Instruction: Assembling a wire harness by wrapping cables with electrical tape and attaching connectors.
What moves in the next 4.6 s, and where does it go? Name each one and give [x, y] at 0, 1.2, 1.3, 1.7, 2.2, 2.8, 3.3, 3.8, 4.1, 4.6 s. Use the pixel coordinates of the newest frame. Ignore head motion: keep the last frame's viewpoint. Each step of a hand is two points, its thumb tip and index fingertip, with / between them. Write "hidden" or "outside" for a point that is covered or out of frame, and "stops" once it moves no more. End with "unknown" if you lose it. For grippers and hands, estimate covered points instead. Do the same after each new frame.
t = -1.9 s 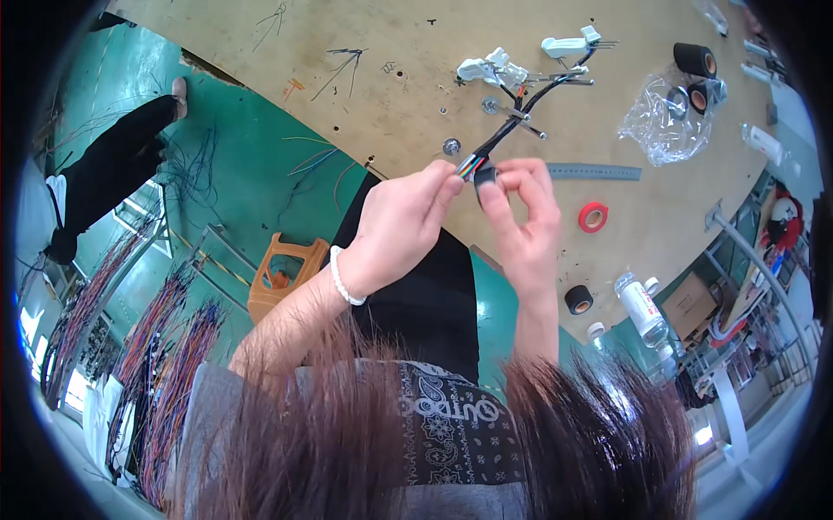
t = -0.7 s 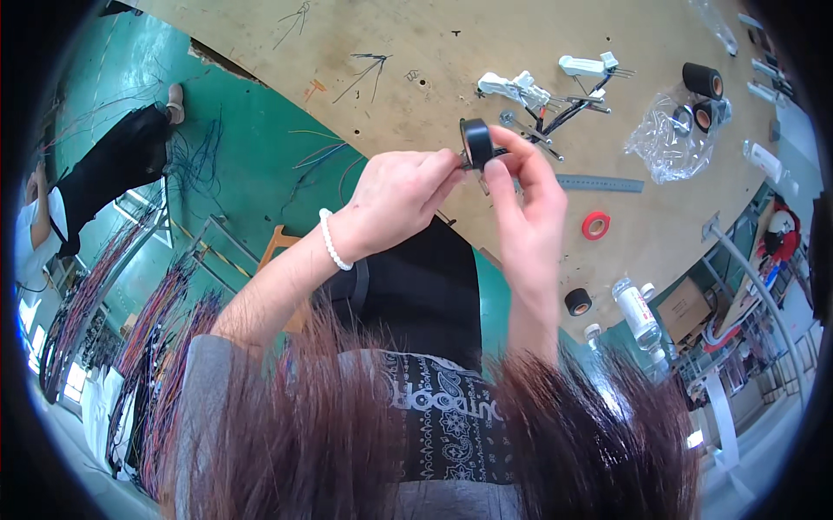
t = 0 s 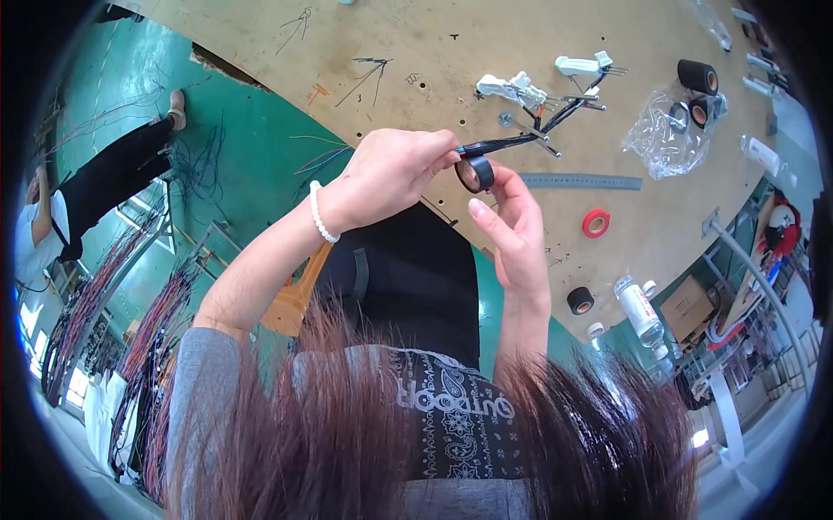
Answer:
black electrical tape roll: [475, 173] [506, 183] stops
black-sleeved wire harness: [476, 148] [429, 217] [432, 217] [420, 207] [430, 194] [452, 161] [440, 154] [436, 165] [439, 189] [458, 173]
left hand: [453, 158]/[442, 158] [369, 261]/[383, 254] [367, 286]/[373, 276] [300, 329]/[298, 325] [275, 341]/[275, 341] [267, 325]/[261, 316] [252, 298]/[250, 289] [240, 239]/[241, 231] [295, 202]/[303, 193] [444, 183]/[437, 205]
right hand: [474, 199]/[474, 181] [454, 205]/[417, 211] [468, 188]/[435, 192] [467, 174]/[443, 180] [394, 227]/[384, 204] [418, 210]/[396, 196] [399, 216]/[379, 203] [393, 216]/[373, 210] [399, 221]/[377, 218] [438, 234]/[434, 219]

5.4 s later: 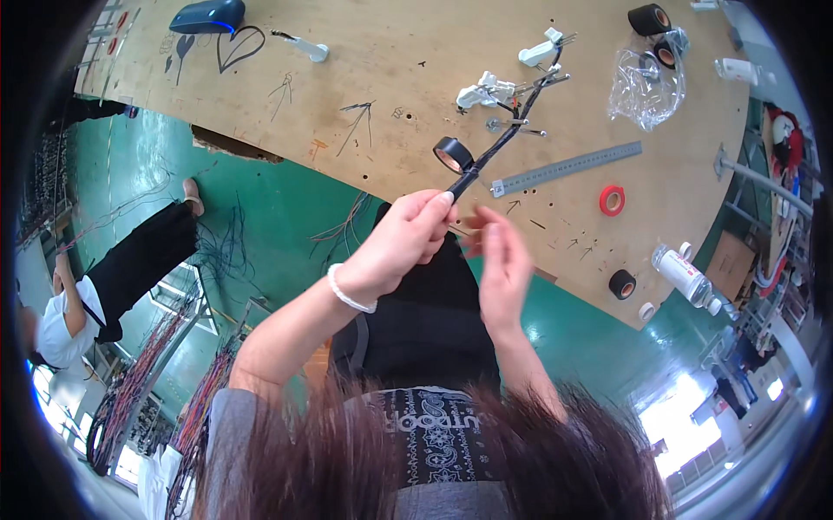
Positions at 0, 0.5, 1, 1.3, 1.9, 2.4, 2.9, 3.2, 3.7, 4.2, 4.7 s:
black electrical tape roll: [453, 155] [472, 201] [447, 148] [449, 158] [450, 153] [494, 166] [454, 150] [473, 185] [447, 139] [483, 163] [458, 144]
black-sleeved wire harness: [461, 185] [444, 168] [454, 176] [455, 170] [455, 178] [449, 180] [456, 176] [448, 164] [446, 169] [448, 144] [459, 171]
left hand: [449, 194]/[451, 219] [431, 178]/[425, 202] [438, 185]/[436, 212] [436, 176]/[435, 207] [441, 184]/[434, 213] [440, 191]/[421, 202] [442, 178]/[438, 206] [431, 164]/[424, 191] [434, 171]/[425, 204] [425, 132]/[416, 163] [444, 184]/[434, 215]
right hand: [474, 226]/[478, 201] [466, 215]/[480, 200] [481, 212]/[471, 194] [439, 190]/[456, 164] [491, 223]/[477, 211] [485, 175]/[501, 171] [460, 201]/[457, 181] [460, 193]/[469, 179] [483, 162]/[493, 156] [500, 164]/[473, 158] [479, 131]/[486, 129]

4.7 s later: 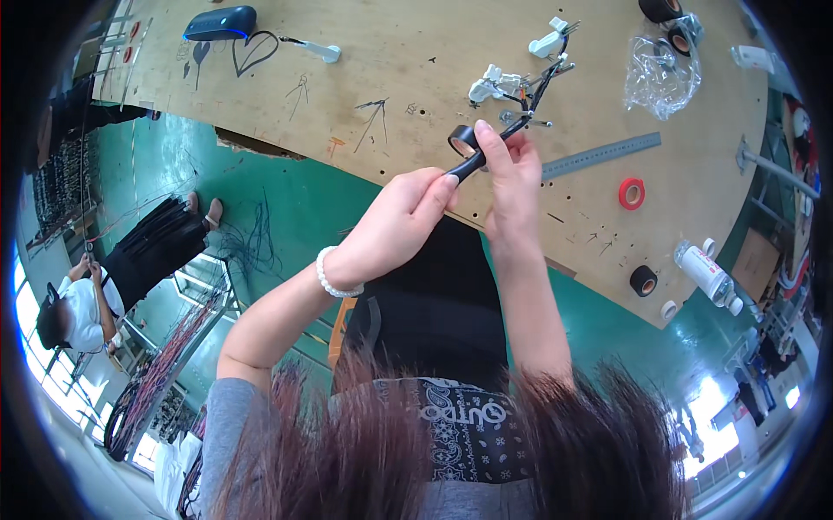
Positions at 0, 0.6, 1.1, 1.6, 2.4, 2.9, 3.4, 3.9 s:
black electrical tape roll: [465, 140] [524, 175] [481, 153] [563, 227] [477, 189] [487, 194] [473, 174] [464, 161]
black-sleeved wire harness: [466, 168] [463, 176] [475, 185] [487, 191] [470, 176] [469, 176] [458, 188] [478, 182]
left hand: [451, 181]/[443, 212] [451, 190]/[443, 212] [462, 199]/[459, 227] [471, 204]/[466, 229] [449, 178]/[454, 209] [462, 191]/[470, 176] [459, 200]/[461, 188] [456, 183]/[469, 216]
right hand: [486, 127]/[494, 125] [533, 169]/[506, 166] [488, 151]/[458, 133] [537, 209]/[539, 209] [485, 193]/[495, 188] [499, 200]/[496, 191] [480, 186]/[488, 167] [483, 188]/[468, 158]

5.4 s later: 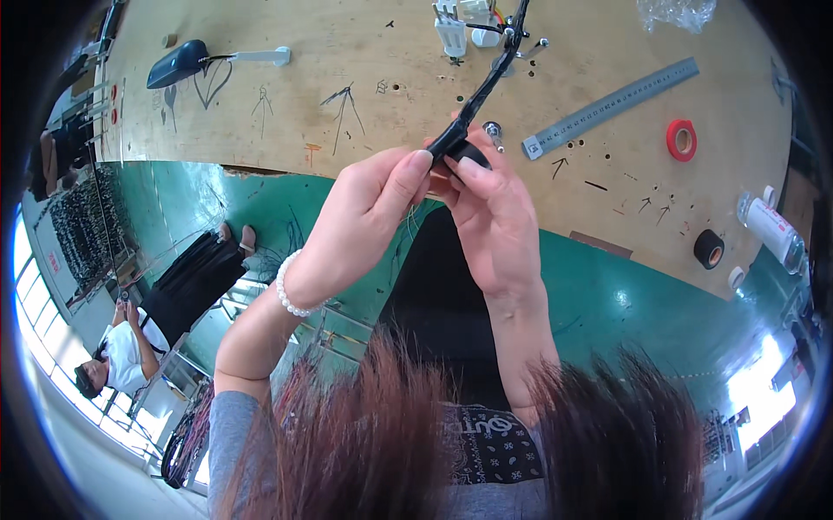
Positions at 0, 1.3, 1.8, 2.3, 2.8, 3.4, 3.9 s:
black electrical tape roll: [466, 159] [659, 165] stops
black-sleeved wire harness: [446, 139] [474, 166] [464, 166] [473, 173] [472, 175] [472, 177] [481, 171]
red tape roll: [681, 139] [681, 139] [678, 138] [555, 198] [491, 196] [498, 194] [469, 215]
left hand: [423, 153]/[414, 202] [457, 213]/[417, 127] [452, 214]/[420, 137] [462, 215]/[424, 133] [466, 215]/[427, 131] [467, 212]/[425, 134] [479, 197]/[485, 174]
right hand: [468, 167]/[454, 136] [647, 145]/[664, 134] [677, 150]/[689, 141] [581, 216]/[577, 179] [516, 216]/[485, 163] [541, 206]/[489, 158] [522, 242]/[528, 215]

